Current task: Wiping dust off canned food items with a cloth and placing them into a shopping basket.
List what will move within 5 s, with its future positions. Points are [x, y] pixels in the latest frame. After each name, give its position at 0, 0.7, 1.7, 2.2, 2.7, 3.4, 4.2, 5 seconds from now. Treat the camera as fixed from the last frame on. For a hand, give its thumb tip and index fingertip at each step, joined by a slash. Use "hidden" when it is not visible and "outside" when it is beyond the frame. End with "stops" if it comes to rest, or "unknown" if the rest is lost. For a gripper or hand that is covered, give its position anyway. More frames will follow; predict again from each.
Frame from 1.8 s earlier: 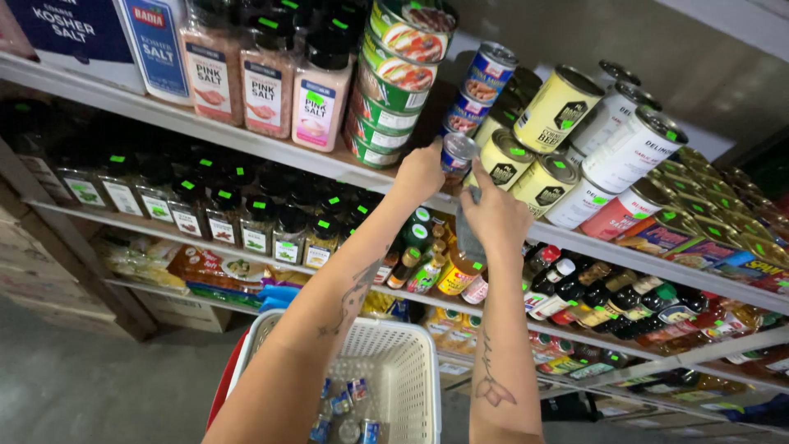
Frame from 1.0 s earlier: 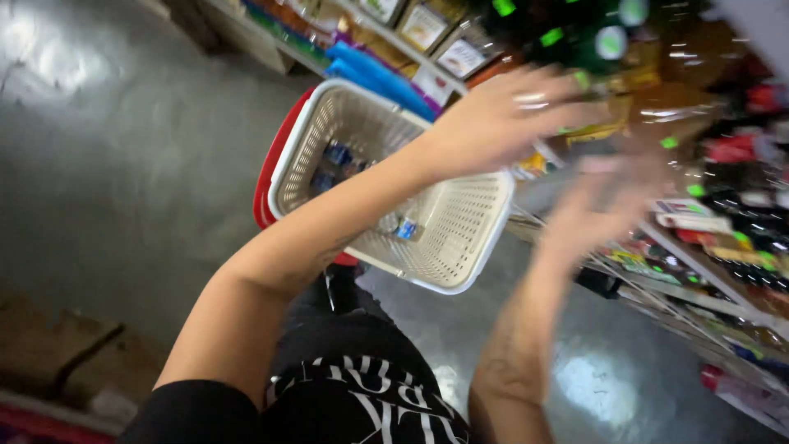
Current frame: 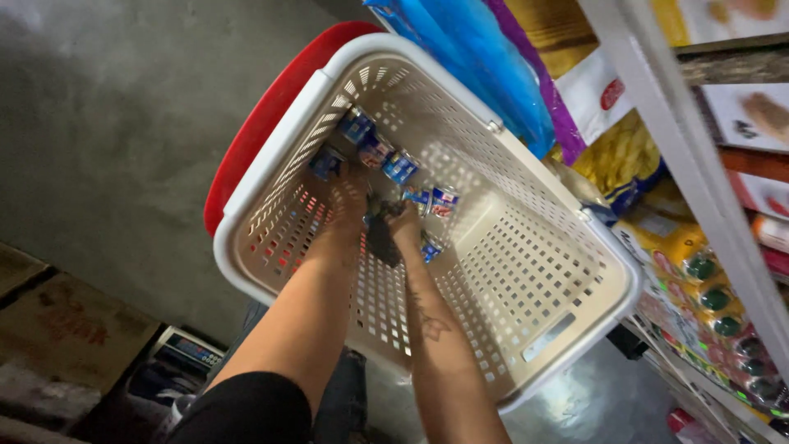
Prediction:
grey cloth: [382, 237] [566, 309] outside outside outside outside hidden hidden
small blue sausage can: hidden [535, 275] outside outside outside hidden outside hidden
left hand: [348, 176]/[349, 159] [516, 292]/[579, 250] outside outside outside unknown
right hand: [386, 213]/[403, 204] [583, 286]/[628, 281] outside unknown

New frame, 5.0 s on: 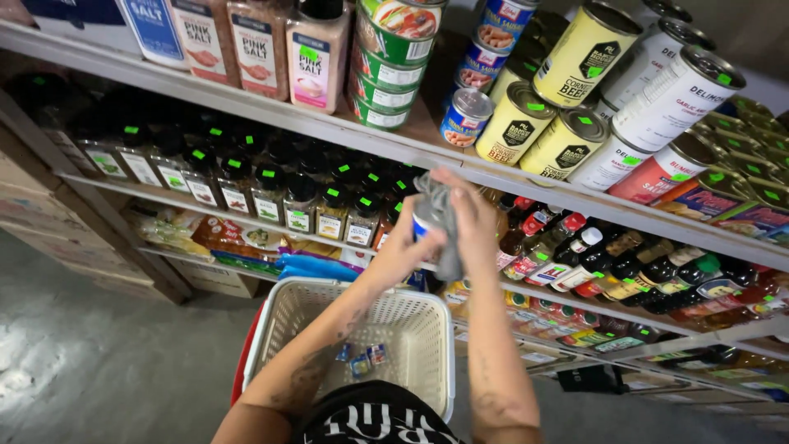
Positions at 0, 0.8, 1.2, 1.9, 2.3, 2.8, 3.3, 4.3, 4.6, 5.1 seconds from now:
grey cloth: [443, 224] [444, 245] [448, 244] [503, 150] [481, 186] [483, 192] [484, 194] [501, 245] [392, 342] [384, 339]
small blue sausage can: [427, 220] [421, 217] [428, 229] [495, 89] [491, 63] [492, 66] [490, 67] hidden hidden hidden
left hand: [442, 234]/[430, 200] [424, 238]/[418, 192] [428, 248]/[426, 202] [499, 124]/[479, 51] [496, 91]/[475, 38] [488, 95]/[465, 51] [485, 97]/[462, 58] [455, 212]/[453, 178] [376, 318]/[368, 322] [369, 342]/[364, 335]
right hand: [450, 194]/[440, 171] [437, 221]/[446, 212] [440, 222]/[447, 221] [488, 138]/[517, 124] [478, 138]/[499, 101] [475, 141]/[497, 102] [475, 139]/[516, 68] [469, 219]/[482, 208] [382, 312]/[388, 307] [376, 351]/[392, 327]

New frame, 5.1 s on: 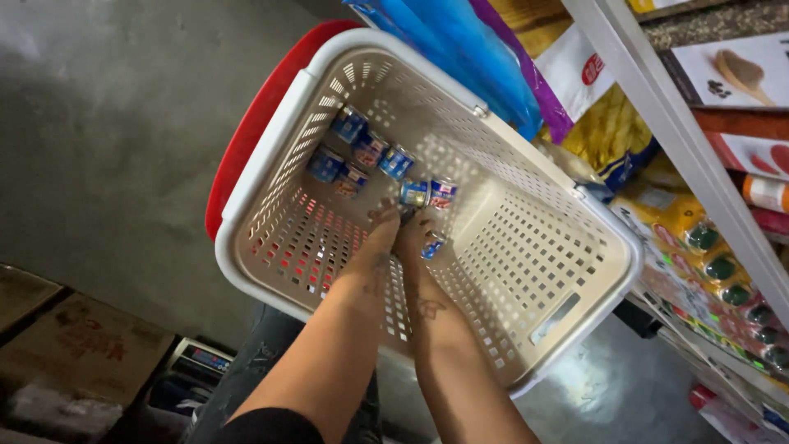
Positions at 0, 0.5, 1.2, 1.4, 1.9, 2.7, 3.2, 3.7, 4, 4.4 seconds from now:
grey cloth: [406, 217] [428, 263] [776, 307] [788, 288] outside outside [771, 342] outside outside outside
small blue sausage can: hidden [417, 236] [675, 240] [716, 225] outside [776, 280] outside [740, 287] outside outside
left hand: [388, 212]/[386, 200] [401, 265]/[420, 208] [733, 248]/[690, 182] [767, 242]/[740, 198] [758, 394]/outside outside/[778, 213] outside/[762, 217] [704, 343]/outside [773, 424]/outside outside
right hand: [390, 225]/[421, 209] [411, 246]/[441, 209] outside outside outside outside outside outside outside outside

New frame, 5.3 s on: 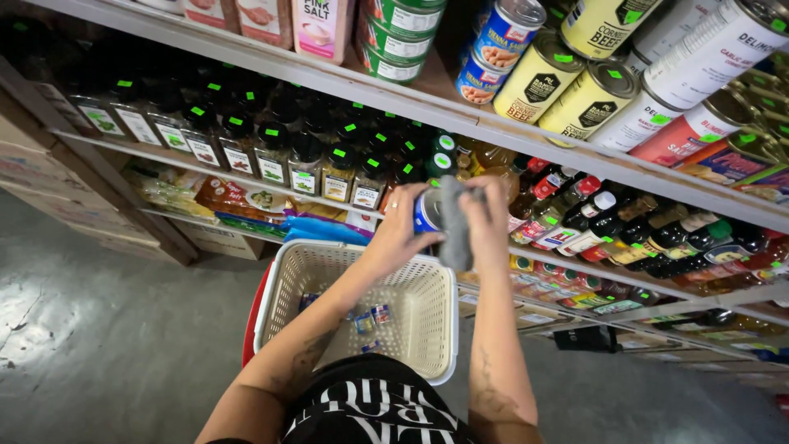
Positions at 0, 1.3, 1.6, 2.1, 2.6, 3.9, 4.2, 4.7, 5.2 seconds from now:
grey cloth: [455, 224] [418, 222] [460, 216] [399, 190] [431, 215] [495, 90] [488, 99] [484, 105] [478, 93]
small blue sausage can: [480, 78] [480, 78] [480, 78] [480, 78] [480, 78] [480, 78] [480, 78] [483, 65] [487, 59]
small blue sausage can: [507, 35] [507, 35] [507, 35] [507, 35] [507, 35] [507, 35] [507, 35] [506, 23] [505, 16]
small blue sausage can: [429, 212] [422, 192] [425, 211] [420, 205] [415, 198] outside outside outside outside
left hand: [445, 239]/[425, 185] [400, 196]/[438, 200] [435, 232]/[424, 194] [417, 225]/[413, 212] [428, 204]/[425, 191] outside outside [522, 47]/[496, 10] [515, 44]/[497, 15]
right hand: [467, 191]/[473, 187] [412, 223]/[427, 192] [471, 188]/[470, 175] [402, 194]/[403, 172] [454, 195]/[454, 179] [503, 52]/outside [500, 61]/[544, 9] [490, 79]/[500, 66] [484, 83]/[493, 68]

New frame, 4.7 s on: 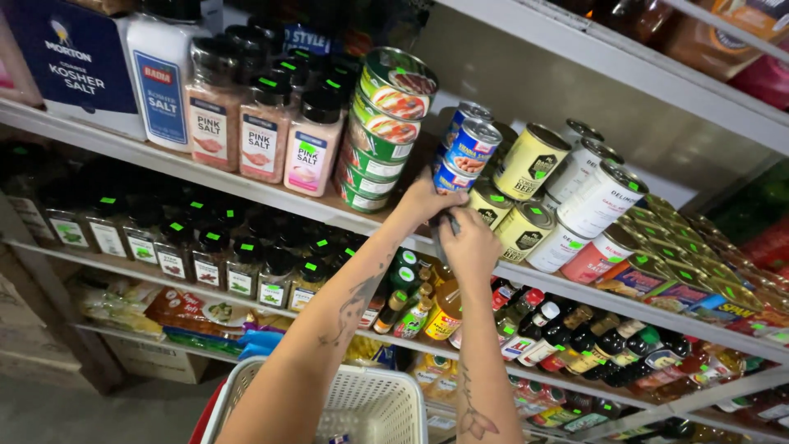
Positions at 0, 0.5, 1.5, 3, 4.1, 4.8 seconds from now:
grey cloth: [441, 237] [436, 228] [431, 246] [432, 236] [377, 434] [366, 419]
small blue sausage can: [452, 179] [451, 173] [446, 159] [453, 147] hidden hidden
small blue sausage can: [471, 147] [467, 141] [460, 129] [466, 118] hidden hidden
small blue sausage can: hidden hidden hidden hidden outside [351, 418]
left hand: [465, 197]/[445, 170] [460, 193]/[446, 172] [458, 175]/[446, 156] [464, 163]/[448, 142] [337, 391]/[332, 390] [358, 400]/[345, 412]
right hand: [444, 218]/[451, 209] [440, 221]/[446, 210] [414, 222]/[420, 210] [414, 208]/[428, 197] [370, 394]/[366, 395] [362, 400]/[358, 402]

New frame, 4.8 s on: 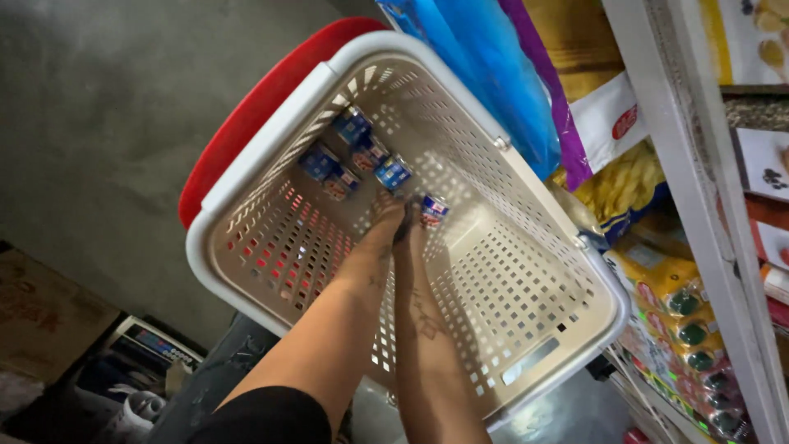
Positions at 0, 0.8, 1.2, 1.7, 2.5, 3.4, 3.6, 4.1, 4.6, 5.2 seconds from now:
grey cloth: [406, 222] [582, 319] outside hidden outside outside hidden outside hidden hidden
small blue sausage can: [420, 277] [529, 257] [649, 294] outside outside hidden hidden hidden hidden hidden
left hand: [410, 194]/[388, 190] [511, 331]/[584, 221] [721, 268]/outside outside outside unknown
right hand: [418, 202]/[410, 197] [665, 312]/[650, 290] outside unknown

